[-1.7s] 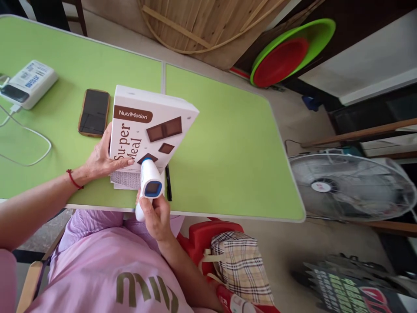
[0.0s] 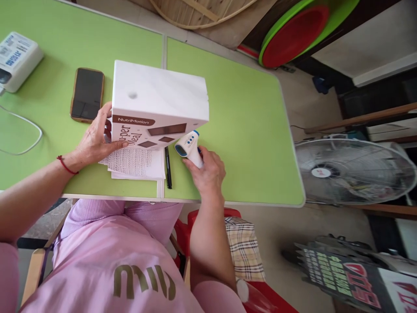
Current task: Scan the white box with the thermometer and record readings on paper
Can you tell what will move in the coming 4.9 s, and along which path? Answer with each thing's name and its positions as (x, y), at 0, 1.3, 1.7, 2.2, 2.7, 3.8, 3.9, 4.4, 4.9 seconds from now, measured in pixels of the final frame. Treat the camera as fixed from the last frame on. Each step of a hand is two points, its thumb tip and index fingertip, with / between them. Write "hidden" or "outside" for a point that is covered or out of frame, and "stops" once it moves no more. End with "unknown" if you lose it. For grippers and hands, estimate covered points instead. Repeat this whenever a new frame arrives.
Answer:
black pen: (168, 168) (190, 186) (185, 182) (180, 182) (181, 182) (177, 182) (177, 182) (183, 180) (184, 180)
left hand: (131, 147)/(120, 112) (135, 176)/(139, 182) (135, 178)/(137, 183) (134, 176)/(138, 182) (134, 176)/(139, 182) (135, 176)/(138, 178) (136, 176)/(137, 177) (133, 179)/(141, 180) (135, 180)/(143, 179)
right hand: (184, 158)/(196, 148) (164, 175)/(165, 171) (158, 173)/(159, 172) (155, 172)/(156, 175) (156, 172)/(156, 175) (153, 169)/(155, 174) (153, 169)/(155, 174) (156, 167)/(158, 172) (157, 168)/(159, 172)

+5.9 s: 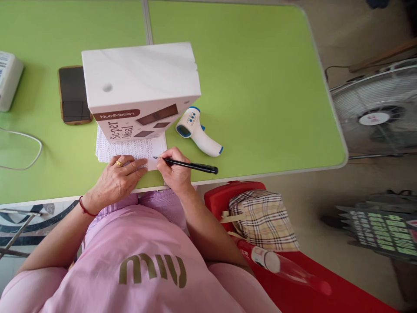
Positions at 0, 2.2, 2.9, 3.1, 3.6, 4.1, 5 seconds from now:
white NutriMotion box: (140, 96) (137, 100) (137, 112) stops
white and blue infrared thermometer: (197, 132) (205, 134) (159, 167) (158, 164) stops
black pen: (187, 164) (176, 167) stops
left hand: (140, 174)/(147, 171) (124, 141)/(111, 110) (123, 134)/(112, 127) (124, 134)/(113, 127) (125, 134)/(114, 129) stops
right hand: (159, 159)/(162, 162) (191, 147)/(193, 137) (149, 184)/(150, 184) (148, 180)/(147, 179) (144, 177)/(143, 179) (145, 178)/(144, 180) (144, 177)/(141, 173)

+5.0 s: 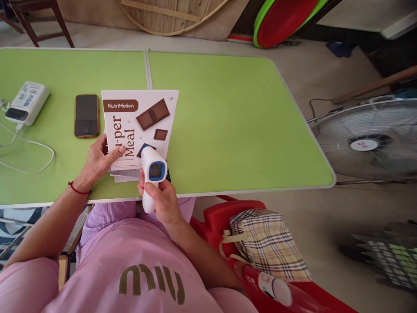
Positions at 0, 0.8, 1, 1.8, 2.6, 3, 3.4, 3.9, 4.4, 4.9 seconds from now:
white NutriMotion box: (139, 128) (138, 128) (138, 128) (132, 110) (135, 108) stops
white and blue infrared thermometer: (153, 172) (153, 172) (153, 172) (185, 143) (192, 149) stops
black pen: (168, 175) (168, 175) (168, 175) (168, 175) (171, 166) (164, 178) (172, 179) stops
left hand: (128, 146)/(120, 143) (128, 148)/(120, 142) (128, 148)/(118, 140) (122, 140)/(112, 123) (148, 195)/(146, 180) (149, 195)/(148, 183) (153, 203)/(153, 183) (141, 193)/(153, 182) (142, 193)/(153, 184) (144, 195)/(154, 182)

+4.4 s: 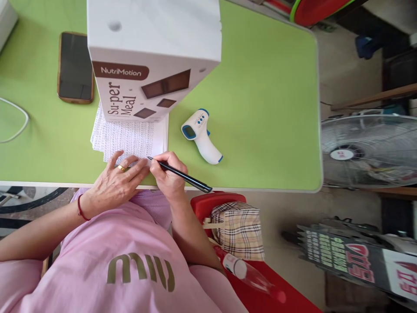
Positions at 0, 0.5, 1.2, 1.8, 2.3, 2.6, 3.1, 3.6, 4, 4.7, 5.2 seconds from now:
white NutriMotion box: (150, 59) (150, 59) (150, 59) (150, 59) (150, 59) (150, 59) (150, 59) (150, 59) (150, 59) (139, 65) (144, 65)
white and blue infrared thermometer: (201, 136) (201, 136) (201, 136) (201, 136) (201, 136) (201, 136) (201, 136) (201, 136) (201, 136) (201, 136) (197, 123)
black pen: (181, 174) (183, 174) (184, 174) (187, 173) (191, 172) (190, 172) (190, 172) (190, 172) (201, 174) (173, 147) (179, 151)
left hand: (136, 180)/(150, 170) (137, 181)/(151, 169) (137, 181)/(150, 168) (137, 180)/(150, 168) (136, 179)/(150, 167) (137, 179)/(150, 166) (137, 180)/(150, 168) (137, 179)/(150, 168) (142, 186)/(145, 162) (126, 117)/(106, 74) (126, 113)/(105, 84)
right hand: (153, 160)/(153, 163) (155, 159)/(155, 163) (155, 159)/(156, 164) (156, 159)/(156, 163) (159, 158)/(159, 162) (159, 159)/(158, 163) (157, 158)/(158, 161) (157, 158)/(157, 161) (171, 150)/(165, 146) (161, 148)/(164, 125) (181, 136)/(185, 125)

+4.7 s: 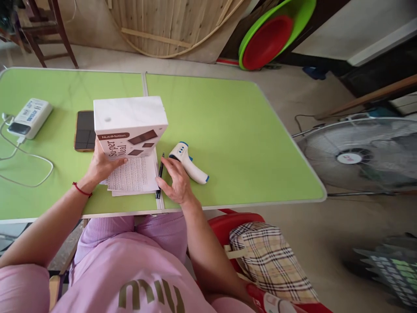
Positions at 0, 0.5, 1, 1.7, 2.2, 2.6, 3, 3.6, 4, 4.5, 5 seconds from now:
white NutriMotion box: (130, 129) (133, 130) (137, 139) (136, 138) (136, 138) (136, 138) (137, 140) (137, 140) (138, 140) (139, 141) (129, 119)
white and blue infrared thermometer: (188, 163) (182, 155) (186, 155) (150, 177) (151, 176) (150, 177) (149, 180) (148, 180) (147, 182) (147, 180) (184, 156)
left hand: (127, 157)/(111, 132) (126, 155)/(111, 138) (125, 153)/(119, 145) (126, 154)/(119, 145) (128, 155)/(121, 146) (126, 155)/(119, 146) (126, 158)/(119, 146) (127, 158)/(122, 146) (127, 160)/(121, 146) (129, 162)/(121, 149) (122, 151)/(108, 127)
right hand: (159, 177)/(158, 159) (173, 166)/(174, 157) (178, 168)/(184, 162) (143, 187)/(143, 192) (145, 185)/(142, 189) (143, 185)/(141, 190) (141, 188)/(139, 193) (141, 187)/(141, 193) (141, 191)/(141, 197) (141, 189)/(141, 194) (178, 168)/(188, 156)

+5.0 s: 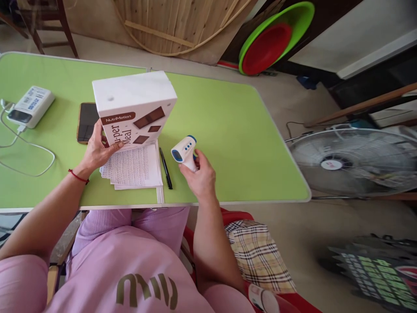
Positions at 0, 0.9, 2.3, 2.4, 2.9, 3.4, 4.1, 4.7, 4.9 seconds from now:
white NutriMotion box: (135, 111) (142, 116) stops
white and blue infrared thermometer: (186, 152) (192, 160) stops
black pen: (166, 169) (170, 161) (180, 190) (180, 188) (173, 188) stops
left hand: (126, 144)/(112, 119) (137, 168)/(128, 165) (145, 184)/(146, 173) (145, 185)/(146, 173) (146, 186)/(144, 176) (145, 184)/(139, 184) stops
right hand: (179, 164)/(189, 152) (170, 170)/(171, 169) (158, 184)/(160, 186) (157, 183)/(159, 186) (153, 183)/(154, 187) stops

